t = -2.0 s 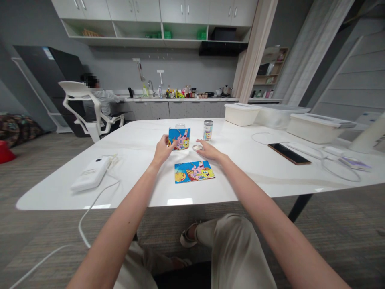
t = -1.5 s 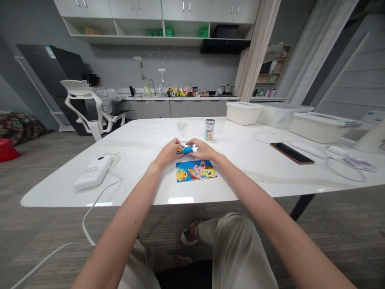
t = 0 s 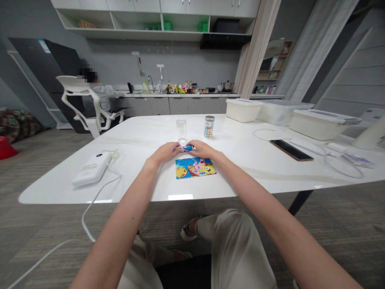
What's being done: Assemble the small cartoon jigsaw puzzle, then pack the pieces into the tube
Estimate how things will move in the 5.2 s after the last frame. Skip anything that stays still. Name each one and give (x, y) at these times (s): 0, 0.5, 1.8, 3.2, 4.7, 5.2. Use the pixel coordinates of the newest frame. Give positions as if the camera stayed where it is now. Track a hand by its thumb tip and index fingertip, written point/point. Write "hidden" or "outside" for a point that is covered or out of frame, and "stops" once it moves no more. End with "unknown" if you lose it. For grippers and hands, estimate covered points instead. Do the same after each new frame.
cartoon picture sheet: (186, 148) (184, 147) (182, 143) (185, 149) (183, 143) (186, 136)
left hand: (182, 150)/(181, 151) (179, 151)/(181, 149) (187, 147)/(187, 141) (183, 154)/(182, 148) (176, 148)/(178, 146) (185, 142)/(184, 141)
right hand: (188, 152)/(185, 147) (188, 153)/(187, 147) (185, 143)/(185, 141) (186, 152)/(186, 149) (191, 143)/(191, 136) (185, 137)/(183, 138)

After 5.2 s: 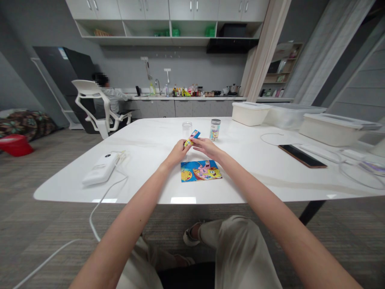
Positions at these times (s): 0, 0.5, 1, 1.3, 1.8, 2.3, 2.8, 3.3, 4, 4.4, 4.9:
cartoon picture sheet: (192, 139) (194, 142) (195, 138) (194, 139) (199, 135) (208, 125) (198, 133) (194, 135) (193, 142) (198, 147) (193, 147)
clear plastic tube: (186, 130) (186, 130) (186, 130) (186, 130) (186, 130) (190, 133) (191, 137) (192, 137) (193, 141) (198, 145) (193, 145)
left hand: (191, 145)/(189, 144) (194, 149)/(192, 145) (193, 143)/(190, 142) (192, 144)/(188, 142) (187, 142)/(179, 132) (190, 142)/(187, 132) (192, 145)/(191, 133) (194, 144)/(192, 133) (197, 143)/(192, 135) (201, 145)/(203, 137) (192, 143)/(200, 143)
right hand: (191, 140)/(189, 141) (192, 138)/(194, 140) (194, 136)/(195, 134) (195, 136)/(198, 131) (201, 131)/(205, 127) (212, 122)/(216, 119) (196, 133)/(197, 126) (195, 137)/(194, 135) (199, 133)/(199, 127) (203, 130)/(199, 128) (202, 129)/(198, 135)

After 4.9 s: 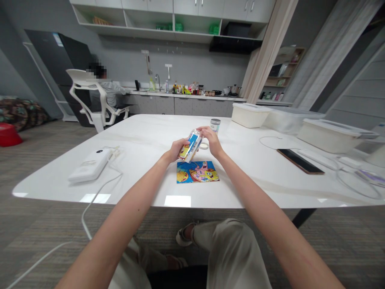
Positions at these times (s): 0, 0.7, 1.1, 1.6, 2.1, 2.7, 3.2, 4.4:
cartoon picture sheet: (191, 147) (187, 147) (187, 148) (186, 142) (180, 142) stops
clear plastic tube: (191, 145) (188, 145) (188, 147) (186, 142) (180, 139) stops
left hand: (190, 143)/(199, 143) (187, 138)/(196, 145) (190, 138)/(197, 147) (187, 130)/(193, 137) (189, 141)/(181, 136) (182, 154)/(174, 155) (182, 161)/(183, 156) (185, 163)/(185, 157)
right hand: (202, 129)/(197, 135) (195, 134)/(194, 140) (195, 133)/(192, 138) (199, 131)/(193, 136) (194, 156)/(194, 157) (196, 167)/(195, 159) (195, 166)/(193, 160) (194, 165)/(189, 157)

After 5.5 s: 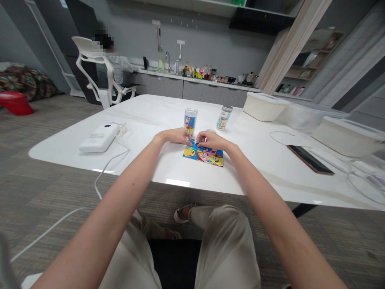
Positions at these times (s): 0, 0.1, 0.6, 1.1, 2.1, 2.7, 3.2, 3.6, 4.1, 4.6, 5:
left hand: (191, 146)/(190, 143) (192, 146)/(190, 144) (193, 144)/(191, 143) (196, 141)/(193, 141) (194, 142)/(193, 143) (194, 140)/(193, 141) (197, 137)/(195, 137) (195, 141)/(194, 142) (196, 140)/(194, 140) (195, 143)/(193, 141) (194, 142)/(192, 143)

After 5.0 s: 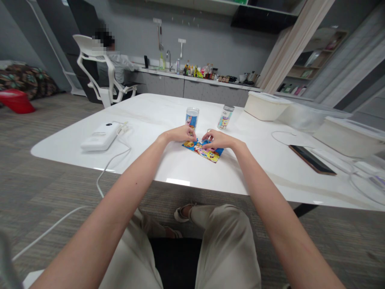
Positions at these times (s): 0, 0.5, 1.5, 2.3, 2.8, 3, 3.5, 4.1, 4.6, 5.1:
left hand: (195, 141)/(194, 142) (196, 145)/(196, 143) (196, 142)/(195, 143) (198, 142)/(196, 142) (197, 141)/(196, 143) (197, 140)/(196, 141) (198, 139)/(198, 142) (202, 133)/(197, 136) (197, 140)/(196, 141) (192, 146)/(192, 142)
right hand: (203, 148)/(202, 141) (203, 148)/(202, 142) (202, 147)/(202, 145) (203, 141)/(198, 139) (202, 143)/(198, 137) (202, 142)/(199, 136) (204, 144)/(202, 135) (203, 143)/(203, 133) (206, 141)/(203, 140) (205, 146)/(203, 143)

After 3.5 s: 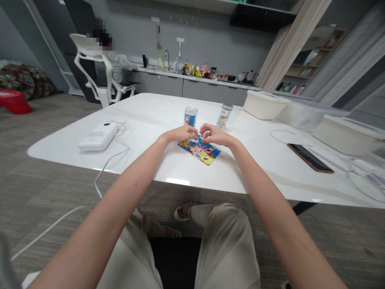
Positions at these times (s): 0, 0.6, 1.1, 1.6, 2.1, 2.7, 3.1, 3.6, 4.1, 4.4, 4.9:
left hand: (197, 138)/(196, 141) (201, 132)/(195, 135) (195, 139)/(194, 140) (190, 145)/(190, 141) (189, 143)/(188, 141) (189, 141)/(188, 140) (195, 142)/(191, 142) (192, 138)/(192, 140) (191, 138)/(192, 139) (193, 137)/(192, 139) (191, 140)/(188, 140)
right hand: (202, 143)/(201, 134) (201, 142)/(201, 133) (205, 140)/(201, 139) (204, 145)/(201, 142) (196, 141)/(195, 139) (195, 143)/(195, 141) (196, 140)/(192, 139) (195, 136)/(193, 133) (200, 136)/(195, 137) (196, 140)/(192, 138) (200, 137)/(194, 137)

